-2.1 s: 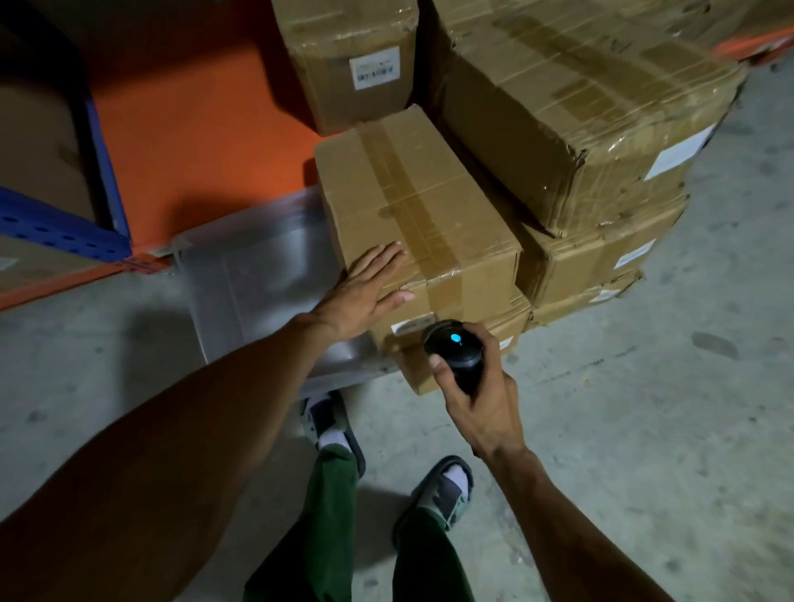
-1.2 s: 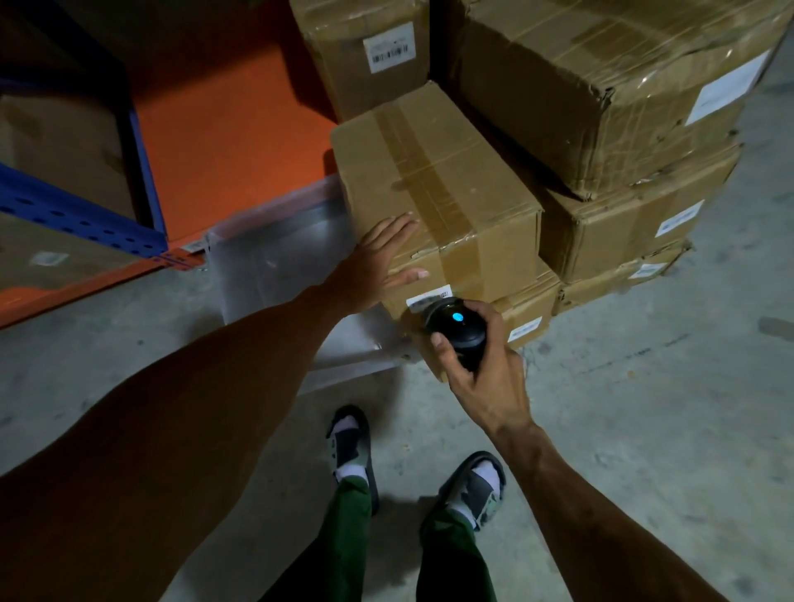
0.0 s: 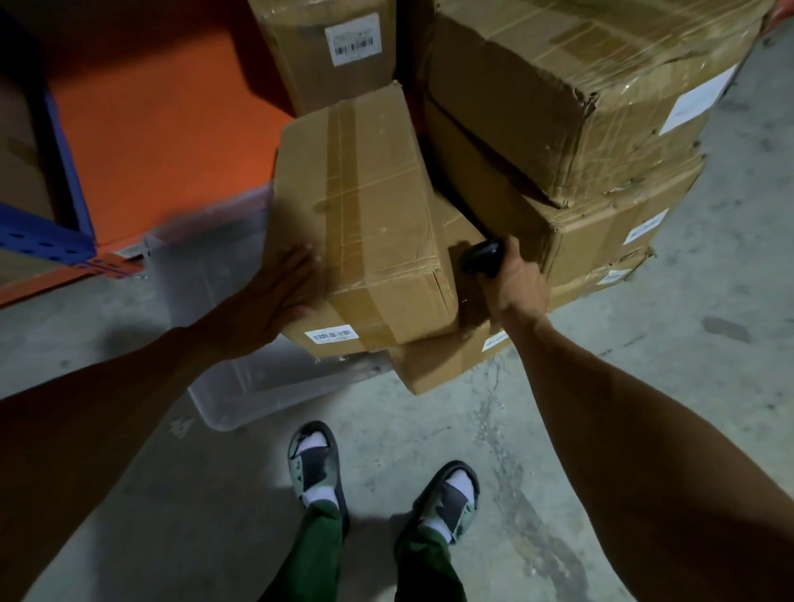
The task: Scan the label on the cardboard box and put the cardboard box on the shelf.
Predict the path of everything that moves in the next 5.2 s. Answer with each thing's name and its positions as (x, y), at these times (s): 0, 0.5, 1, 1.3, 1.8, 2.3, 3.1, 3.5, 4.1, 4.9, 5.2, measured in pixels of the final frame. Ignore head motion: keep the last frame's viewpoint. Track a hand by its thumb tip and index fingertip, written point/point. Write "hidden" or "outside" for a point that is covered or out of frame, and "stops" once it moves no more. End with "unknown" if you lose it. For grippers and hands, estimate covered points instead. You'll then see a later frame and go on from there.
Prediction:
black handheld barcode scanner: (488, 261) (493, 266) (500, 300) stops
taped cardboard box with barcode label: (360, 223) (360, 221) (342, 218) (342, 215) (274, 169) hidden hidden hidden hidden hidden hidden
left hand: (313, 303)/(310, 258) (321, 305)/(324, 254) (319, 269)/(296, 239) (312, 248)/(288, 225) (167, 185)/(144, 145) unknown
right hand: (483, 277)/(504, 243) (456, 237)/(490, 207) (386, 244)/(414, 201) (393, 223)/(411, 182) (384, 153)/(423, 88) unknown

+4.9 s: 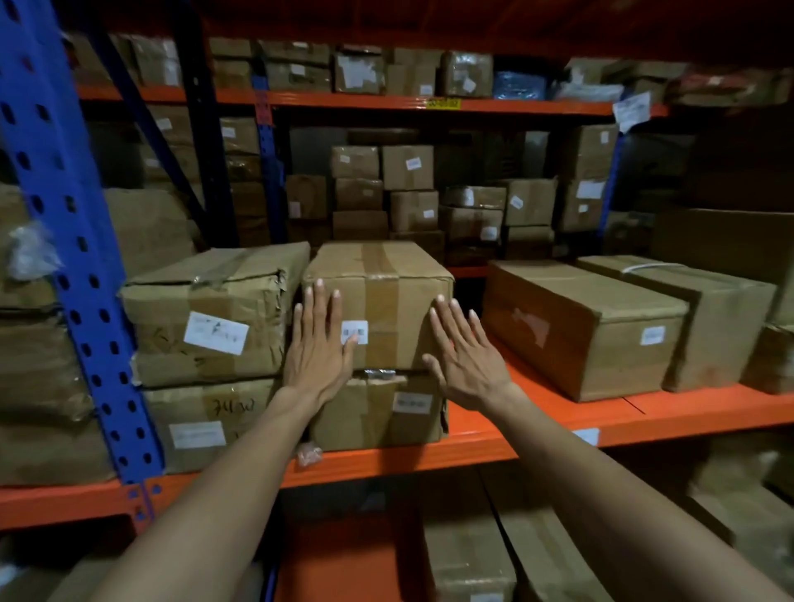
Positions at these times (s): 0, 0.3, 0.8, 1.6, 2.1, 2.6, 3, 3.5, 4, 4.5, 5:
left hand: (351, 334)/(330, 291) (426, 488)/(402, 460) outside outside outside outside outside outside outside stops
right hand: (428, 351)/(437, 305) (511, 462)/(518, 424) outside outside outside outside outside outside outside outside outside

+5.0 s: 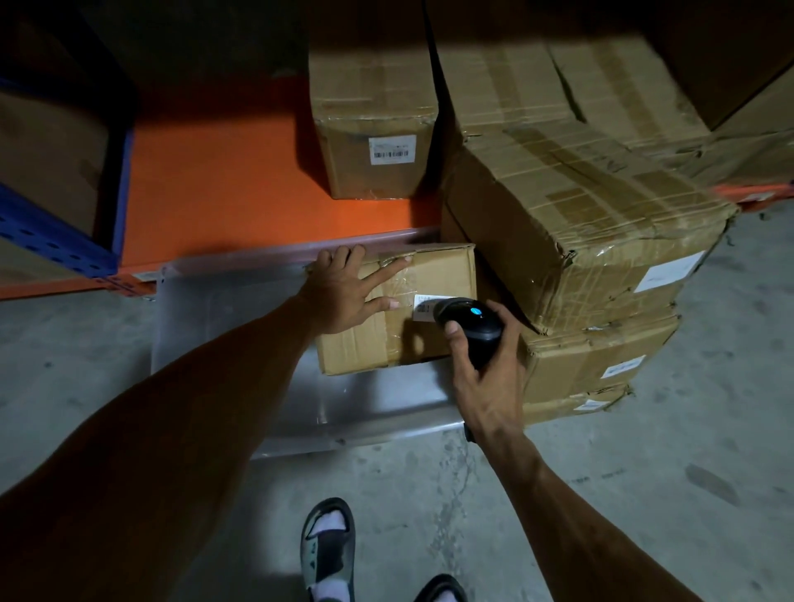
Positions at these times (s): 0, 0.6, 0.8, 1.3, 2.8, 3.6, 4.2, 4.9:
black handheld barcode scanner: (474, 328) (574, 194) (613, 175) (602, 174) (597, 193) stops
taped cardboard box with barcode label and pen mark: (397, 308) (393, 313) (394, 309) (394, 306) (384, 321) (383, 349) hidden hidden
left hand: (392, 301)/(400, 255) (392, 300)/(398, 251) (393, 299)/(400, 251) (394, 297)/(399, 252) (345, 314)/(331, 300) (311, 351)/(299, 328) unknown
right hand: (453, 325)/(485, 303) (551, 210)/(606, 159) (589, 177)/(632, 146) (585, 183)/(629, 153) (425, 310)/(424, 302) (452, 332)/(462, 298) unknown

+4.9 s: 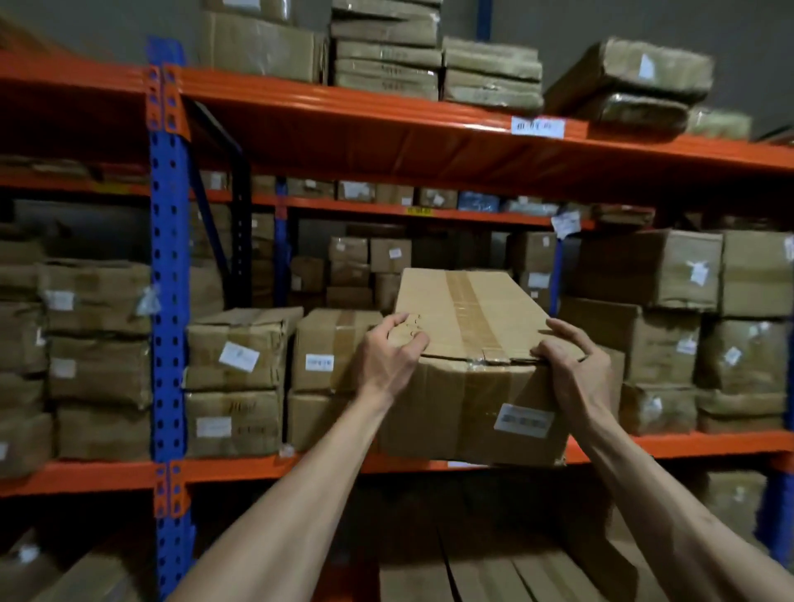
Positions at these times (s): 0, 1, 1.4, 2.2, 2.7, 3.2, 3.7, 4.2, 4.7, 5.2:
taped cardboard box with barcode label and pen mark: (474, 366) (339, 282) (338, 292) (338, 288) (353, 311) hidden hidden hidden hidden hidden
left hand: (426, 334)/(412, 312) (327, 267)/(322, 247) (329, 275)/(325, 251) (335, 320)/(326, 296) (450, 486)/(433, 474) outside outside outside outside outside
right hand: (539, 345)/(542, 317) (368, 252)/(373, 260) (362, 275)/(372, 253) (378, 329)/(390, 304) (492, 461)/(500, 449) outside outside outside outside outside

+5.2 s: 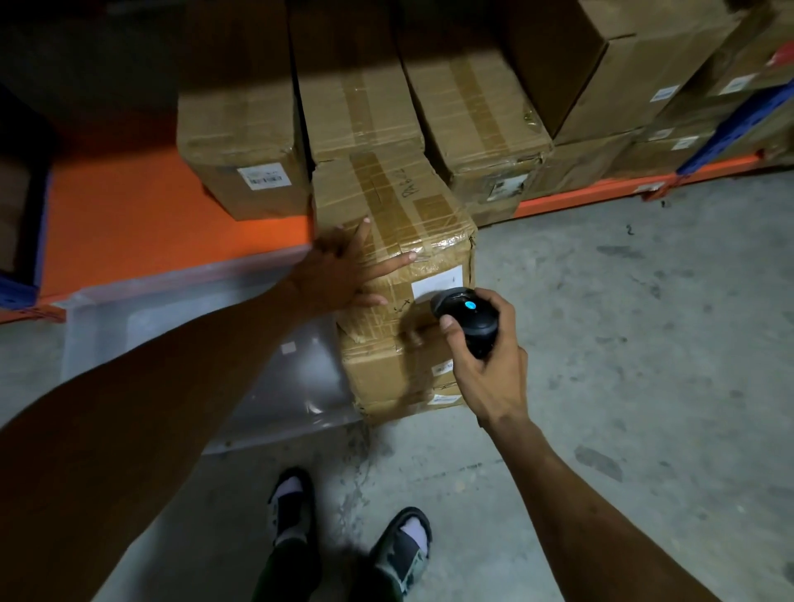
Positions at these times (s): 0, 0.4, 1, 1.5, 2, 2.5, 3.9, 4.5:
black handheld barcode scanner: (470, 323) (466, 325) (453, 328) (436, 314) (429, 293) (435, 314) stops
worn, heavily taped cardboard box with handwriting: (395, 242) (394, 242) (371, 241) (333, 252) (328, 251) (318, 248) hidden hidden
left hand: (390, 300)/(406, 252) (391, 304)/(406, 255) (349, 294)/(371, 251) (284, 300)/(282, 234) (289, 301)/(284, 238) (275, 247)/(267, 216) unknown
right hand: (447, 318)/(476, 289) (442, 319)/(474, 291) (431, 320)/(461, 298) (418, 319)/(447, 281) (415, 293)/(448, 268) (333, 242)/(358, 213) unknown

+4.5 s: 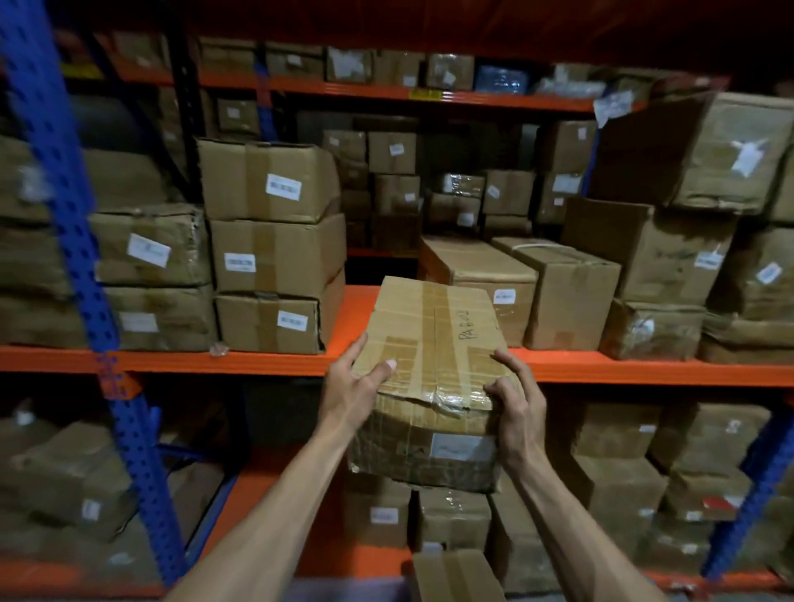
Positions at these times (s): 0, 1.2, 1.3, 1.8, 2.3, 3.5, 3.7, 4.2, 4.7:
worn, heavily taped cardboard box with handwriting: (428, 379) (379, 297) (379, 296) (378, 296) (378, 301) hidden hidden hidden hidden
long taped cardboard box with small label: (457, 578) (457, 578) (457, 578) (457, 578) (457, 578) (457, 578) outside outside outside
left hand: (393, 364)/(368, 334) (370, 311)/(358, 289) (369, 310)/(356, 286) (370, 309)/(357, 284) (392, 414)/(379, 390) outside outside outside outside
right hand: (492, 385)/(490, 351) (394, 307)/(397, 289) (394, 304)/(398, 290) (393, 301)/(397, 286) (443, 417)/(455, 402) outside outside outside outside

